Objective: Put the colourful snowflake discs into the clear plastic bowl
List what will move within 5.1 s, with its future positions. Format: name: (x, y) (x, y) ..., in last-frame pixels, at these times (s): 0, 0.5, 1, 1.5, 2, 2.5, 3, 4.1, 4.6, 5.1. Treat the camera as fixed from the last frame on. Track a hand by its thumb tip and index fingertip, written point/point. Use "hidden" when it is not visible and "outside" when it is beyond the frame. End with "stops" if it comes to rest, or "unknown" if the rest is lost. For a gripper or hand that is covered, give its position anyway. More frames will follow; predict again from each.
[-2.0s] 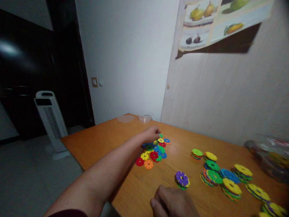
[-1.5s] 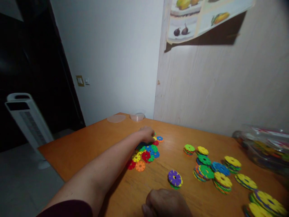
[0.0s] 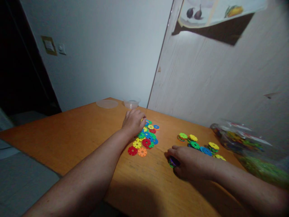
purple-topped stack of discs: (173, 162) (169, 143) (170, 132) (173, 132) stops
pile of colourful snowflake discs: (145, 137) (145, 137) (145, 137) (145, 137) (143, 142) (145, 156) (148, 162) stops
blue snowflake disc: hidden hidden hidden hidden hidden hidden (172, 160) (176, 153) (174, 153) hidden
orange snowflake disc: hidden hidden hidden hidden hidden hidden hidden (173, 163) (172, 160) (175, 155)
pinkish-red snowflake disc: (146, 143) (146, 143) (146, 143) (146, 143) (146, 143) (145, 165) (142, 176) stops
left hand: (146, 119)/(145, 119) (145, 119)/(145, 119) (144, 119)/(144, 120) (139, 123)/(137, 122) (147, 136)/(145, 126) (150, 147)/(157, 141) (152, 136)/(154, 134) (168, 163)/(171, 154) (167, 162)/(165, 153) (166, 157)/(166, 151)
right hand: (179, 168)/(172, 164) (172, 149)/(168, 144) (173, 136)/(172, 133) (155, 122)/(156, 121) (144, 128)/(142, 125) (156, 146)/(153, 139) (174, 157)/(173, 152) (176, 155)/(177, 153) (173, 162)/(177, 164) (177, 154)/(179, 156)

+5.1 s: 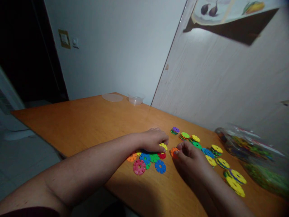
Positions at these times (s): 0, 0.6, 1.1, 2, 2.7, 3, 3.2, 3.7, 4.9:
yellow snowflake disc: (163, 147) (166, 146) (174, 144) (173, 150) (173, 150) hidden hidden hidden hidden
yellow snowflake disc: hidden hidden hidden (157, 138) (158, 132) (169, 142) (174, 143) (174, 150) (175, 151)
left hand: (166, 153)/(166, 147) (167, 143)/(168, 142) (171, 141)/(171, 136) (158, 146)/(159, 137) (158, 135)/(160, 135) (170, 142)/(174, 137) (169, 141)/(172, 134) (158, 144)/(158, 139) (166, 137)/(168, 131)
right hand: (177, 151)/(179, 153) (179, 147)/(179, 147) (174, 149)/(173, 143) (174, 152)/(174, 151) (173, 145)/(173, 142) (168, 148)/(169, 135) (173, 146)/(174, 139) (174, 152)/(175, 151) (177, 146)/(179, 139)

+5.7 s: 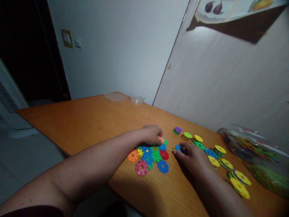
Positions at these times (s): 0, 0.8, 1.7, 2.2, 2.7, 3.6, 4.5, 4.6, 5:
orange snowflake disc: (161, 140) (160, 133) (179, 147) (178, 148) (178, 148) hidden hidden hidden hidden
light blue snowflake disc: hidden (162, 140) (165, 143) (165, 142) (171, 144) (177, 149) (181, 151) hidden hidden
green snowflake disc: (165, 143) (165, 143) hidden hidden hidden (163, 141) (173, 144) (178, 142) (178, 147)
left hand: (162, 144)/(161, 138) (162, 133)/(160, 134) (168, 147)/(168, 139) (166, 146)/(167, 140) (172, 141)/(173, 133) (167, 144)/(161, 138) (177, 143)/(174, 137) (176, 140)/(174, 135) (168, 137)/(168, 136)
right hand: (175, 151)/(177, 149) (180, 142)/(181, 138) (178, 148)/(180, 147) (176, 146)/(178, 141) (171, 149)/(171, 139) (179, 145)/(181, 141) (173, 147)/(172, 137) (176, 146)/(176, 137) (179, 149)/(181, 146)

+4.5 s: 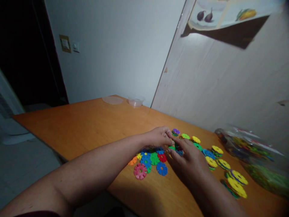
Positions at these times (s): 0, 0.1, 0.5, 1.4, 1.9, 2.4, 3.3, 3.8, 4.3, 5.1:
green snowflake disc: (172, 146) (176, 144) (177, 149) (177, 147) (175, 141) stops
blue snowflake disc: (160, 151) (160, 151) (160, 151) (160, 151) (160, 151) (159, 151) hidden hidden (174, 156) hidden
red snowflake disc: (162, 157) (162, 157) (162, 157) (162, 157) (162, 157) (163, 158) (164, 159) (167, 158) (177, 155) (176, 154)
left hand: (175, 144)/(173, 139) (174, 142)/(172, 137) (166, 139)/(166, 138) (161, 137)/(162, 138) (158, 141)/(160, 141) (156, 139)/(158, 140) (155, 143)/(157, 143) (155, 158)/(158, 153) (154, 170)/(157, 155) (156, 156)/(156, 151)
right hand: (171, 149)/(170, 139) (174, 147)/(175, 139) (178, 151)/(179, 148) (179, 156)/(177, 162) (175, 152)/(171, 150) (158, 153)/(160, 153) (166, 164)/(165, 160) (169, 153)/(173, 156) (179, 150)/(181, 154) (161, 173)/(165, 169)

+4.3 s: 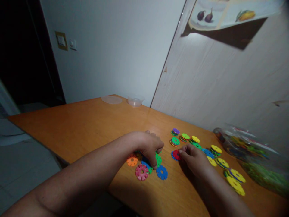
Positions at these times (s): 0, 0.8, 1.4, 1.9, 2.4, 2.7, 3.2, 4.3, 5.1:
blue snowflake disc: (162, 172) (163, 169) (180, 151) (178, 155) (178, 155) (178, 155) hidden hidden hidden
green snowflake disc: hidden (159, 153) (162, 138) (168, 146) (172, 149) (173, 149) (176, 153) hidden hidden
green snowflake disc: hidden hidden (162, 155) (162, 155) (162, 155) (162, 155) (162, 155) (159, 156) (178, 154)
left hand: (155, 171)/(158, 155) (156, 156)/(157, 151) (164, 142)/(163, 140) (168, 147)/(168, 147) (171, 151)/(171, 152) (173, 148)/(172, 147) (170, 138)/(168, 133) (158, 141)/(159, 139) (160, 149)/(158, 142)
right hand: (179, 150)/(181, 154) (163, 173)/(166, 169) (183, 148)/(183, 151) (183, 152)/(181, 153) (182, 151)/(180, 150) (173, 155)/(171, 142) (178, 155)/(179, 150) (159, 158)/(163, 156) (183, 149)/(184, 153)

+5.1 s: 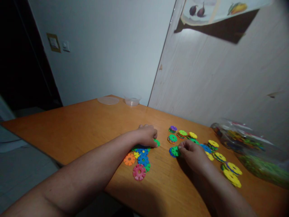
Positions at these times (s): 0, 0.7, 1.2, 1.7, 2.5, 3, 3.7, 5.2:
green snowflake disc: (157, 143) (158, 143) (169, 145) (175, 150) hidden hidden hidden hidden
pinkish-red snowflake disc: (139, 172) (139, 172) (139, 172) (139, 172) (151, 159) (176, 148) (175, 150) hidden
blue snowflake disc: (143, 160) (143, 160) (143, 160) (143, 160) (143, 160) (143, 160) (154, 159) (175, 149)
green snowflake disc: (147, 167) (147, 167) (147, 167) (147, 167) (147, 167) (147, 167) hidden (155, 158)
left hand: (157, 147)/(155, 140) (157, 145)/(158, 140) (168, 142)/(168, 137) (159, 124)/(157, 126) (158, 122)/(156, 129) (155, 115)/(158, 126) (153, 114)/(159, 128) (153, 114)/(163, 128)
right hand: (180, 146)/(181, 150) (171, 152)/(173, 147) (169, 149)/(169, 141) (168, 151)/(169, 145) (156, 159)/(153, 154) (176, 149)/(175, 149) (154, 161)/(158, 160) (157, 162)/(159, 162)

